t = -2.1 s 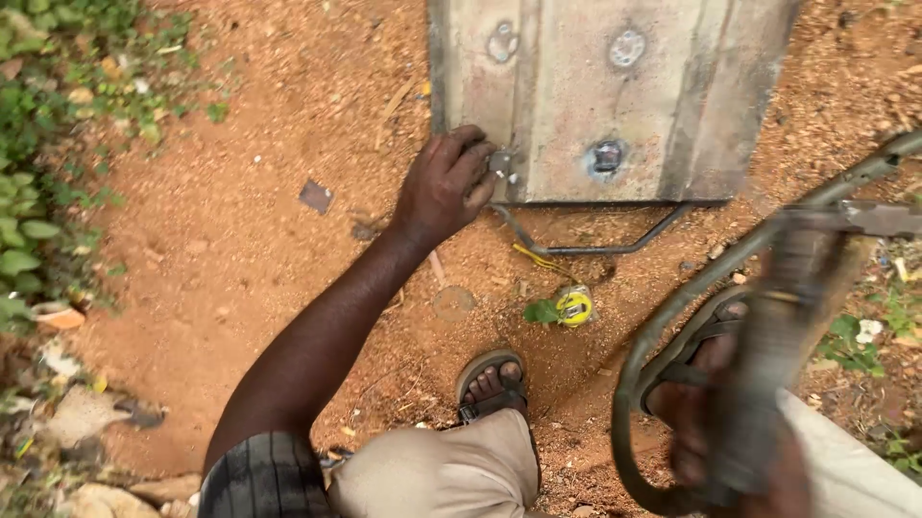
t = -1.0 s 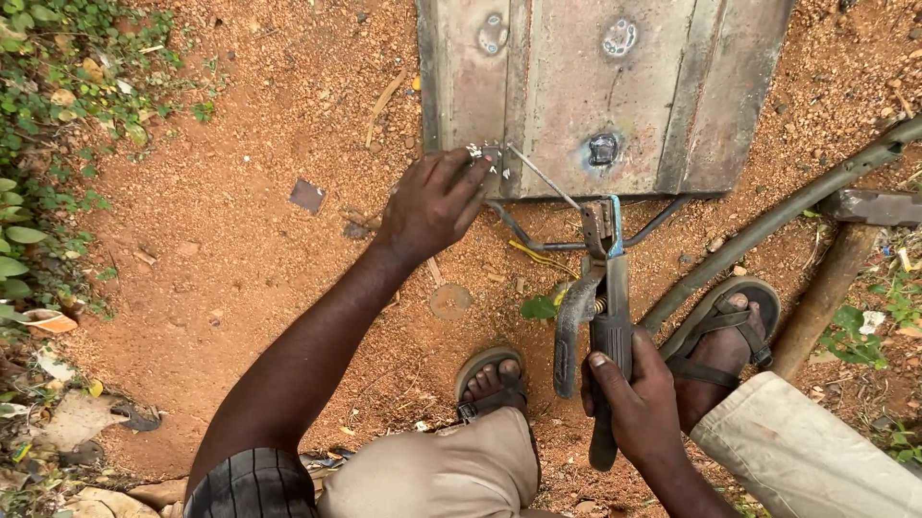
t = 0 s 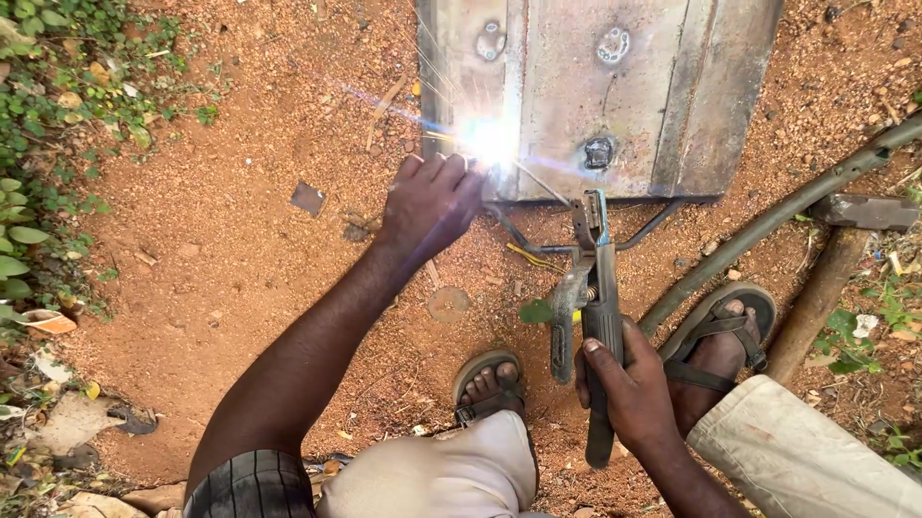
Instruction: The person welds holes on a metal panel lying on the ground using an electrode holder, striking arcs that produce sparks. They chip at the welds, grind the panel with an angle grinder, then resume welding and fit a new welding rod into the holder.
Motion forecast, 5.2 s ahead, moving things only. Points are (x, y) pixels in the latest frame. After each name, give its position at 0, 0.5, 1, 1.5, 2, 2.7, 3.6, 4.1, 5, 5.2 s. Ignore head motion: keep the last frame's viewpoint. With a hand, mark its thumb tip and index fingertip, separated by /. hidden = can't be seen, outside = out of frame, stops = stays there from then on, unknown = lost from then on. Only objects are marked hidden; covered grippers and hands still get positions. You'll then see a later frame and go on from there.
black and blue electrode holder with welding rod: (599, 317) (599, 315) (600, 313) (600, 312) (615, 310) (603, 298) (456, 333) (450, 322) (452, 328) (454, 329)
left hand: (478, 192)/(480, 164) (475, 188)/(478, 168) (475, 192)/(476, 167) (475, 187)/(482, 160) (476, 188)/(484, 157) (409, 181)/(408, 164) (380, 91)/(377, 36) (366, 90)/(373, 38) (363, 89)/(365, 31) (367, 89)/(366, 33)
right hand: (590, 343)/(585, 334) (590, 340)/(586, 331) (592, 342)/(587, 325) (593, 339)/(584, 321) (607, 341)/(604, 318) (586, 364)/(598, 318) (462, 403)/(452, 377) (458, 393)/(448, 377) (459, 394)/(455, 373) (463, 394)/(459, 371)

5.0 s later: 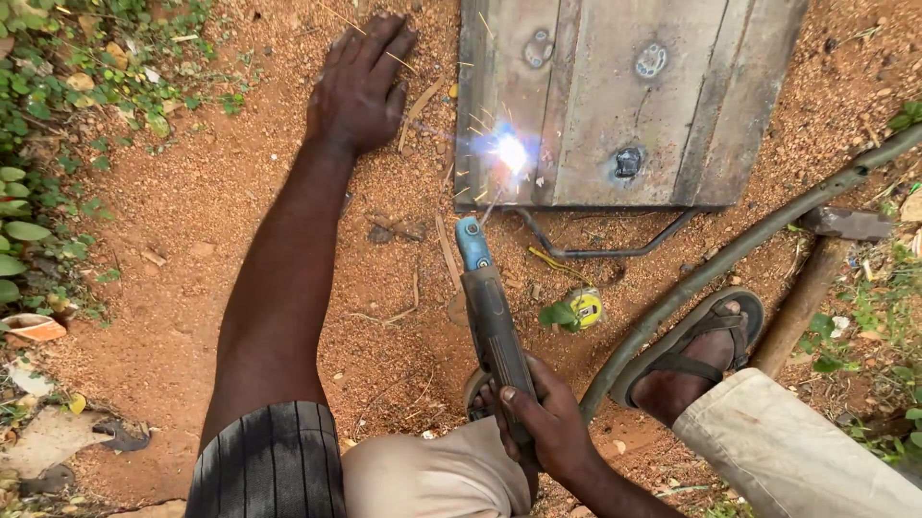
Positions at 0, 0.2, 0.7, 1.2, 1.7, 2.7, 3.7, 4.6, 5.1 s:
black and blue electrode holder with welding rod: (493, 325) (494, 326) (494, 324) (495, 324) (498, 322) (625, 331) (640, 284) stops
left hand: (401, 85)/(410, 27) (404, 86)/(408, 29) (400, 86)/(408, 27) (400, 84)/(407, 28) (399, 87)/(406, 26) (362, 111)/(362, 66) (357, 140)/(351, 89) (343, 137)/(349, 92) (337, 146)/(351, 93)
right hand: (506, 390)/(495, 370) (509, 390)/(498, 368) (507, 389)/(498, 361) (507, 386)/(496, 367) (511, 386)/(499, 370) (654, 388)/(644, 311) (686, 339)/(666, 266) stops

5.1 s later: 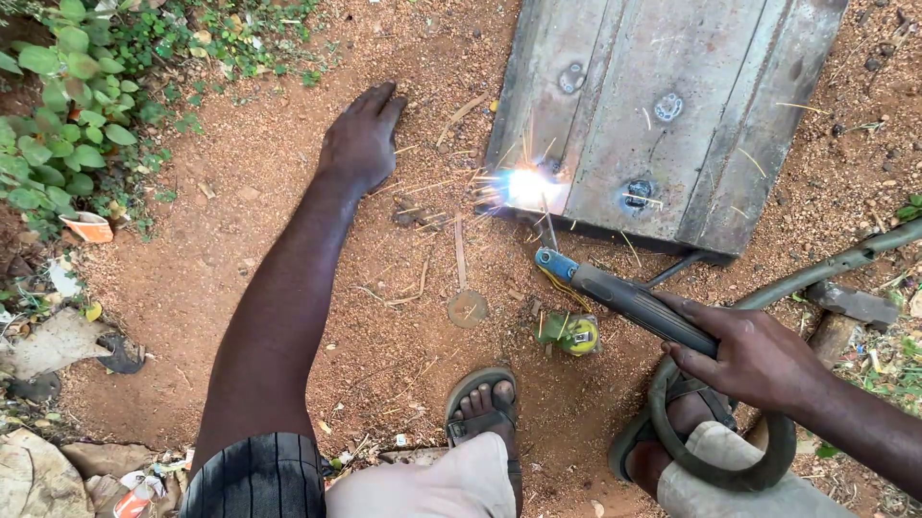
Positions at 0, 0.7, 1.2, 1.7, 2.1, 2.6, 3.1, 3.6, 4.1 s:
black and blue electrode holder with welding rod: (628, 298) (629, 297) (630, 296) (630, 295) (633, 294) (653, 293) (708, 218) (684, 220) (687, 209)
left hand: (380, 134)/(403, 95) (370, 132)/(401, 96) (365, 136)/(401, 97) (364, 136)/(400, 97) (361, 135)/(400, 95) (365, 128)/(393, 97) (327, 162)/(316, 116) (322, 163)/(315, 116) (315, 161)/(314, 112)
right hand: (670, 361)/(654, 286) (673, 358)/(657, 286) (675, 357)/(665, 290) (670, 351)/(665, 288) (672, 348)/(668, 291) (713, 353)/(705, 288) (785, 250)/(744, 246) (757, 239)/(735, 249) (743, 214)/(721, 238)

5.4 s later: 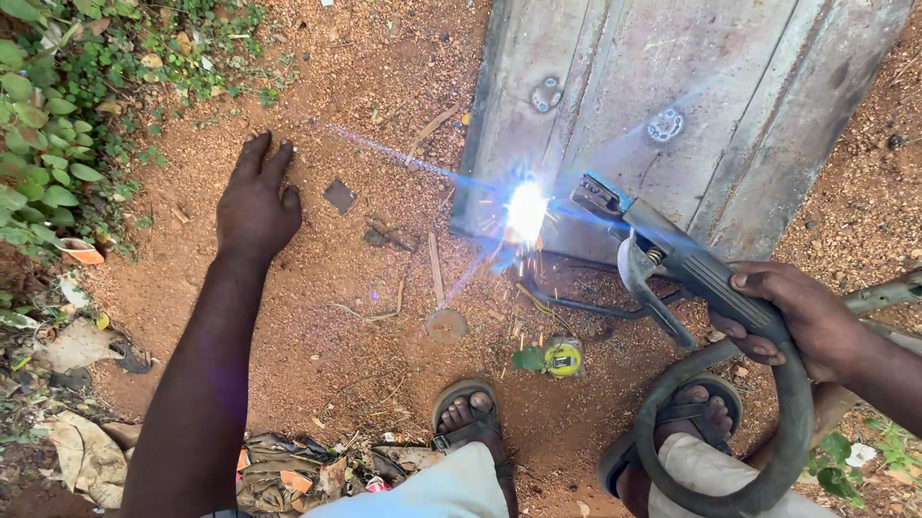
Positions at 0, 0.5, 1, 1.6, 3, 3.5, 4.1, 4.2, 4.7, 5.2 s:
black and blue electrode holder with welding rod: (680, 256) (689, 265) (678, 262) (671, 260) (675, 258) (672, 256) (671, 253) (676, 241) (672, 187) (650, 192)
right hand: (740, 281)/(702, 291) (748, 292)/(707, 295) (735, 290)/(700, 295) (725, 286)/(693, 297) (730, 284)/(688, 286) (722, 274)/(683, 287) (724, 273)/(689, 280) (725, 276)/(691, 272) (723, 240)/(720, 197) (704, 226)/(693, 184)

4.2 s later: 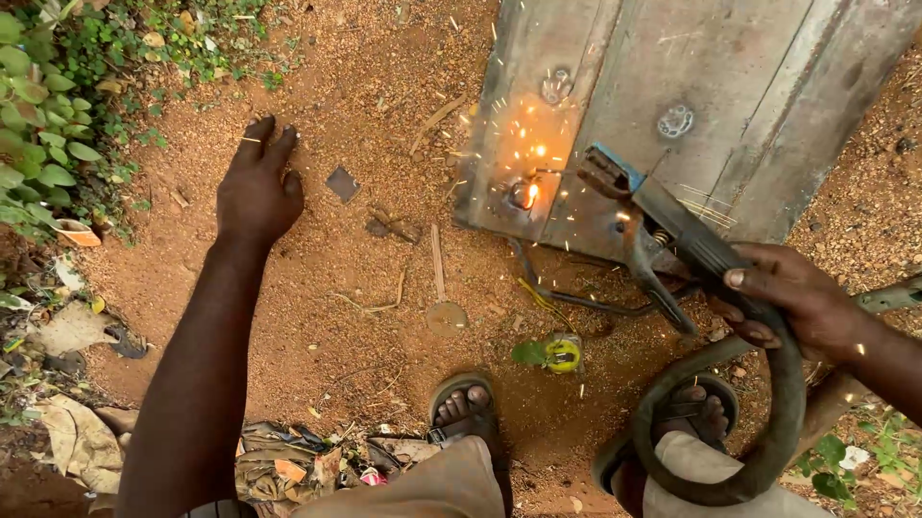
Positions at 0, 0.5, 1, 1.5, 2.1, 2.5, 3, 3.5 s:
black and blue electrode holder with welding rod: (684, 237) (683, 182) (661, 186) stops
right hand: (733, 273)/(698, 269) (733, 237)/(730, 193) (715, 222)/(704, 180) (711, 213)/(698, 183) (714, 214)/(696, 184) (716, 214)/(699, 183) (709, 214)/(693, 183) (713, 226)/(705, 182)

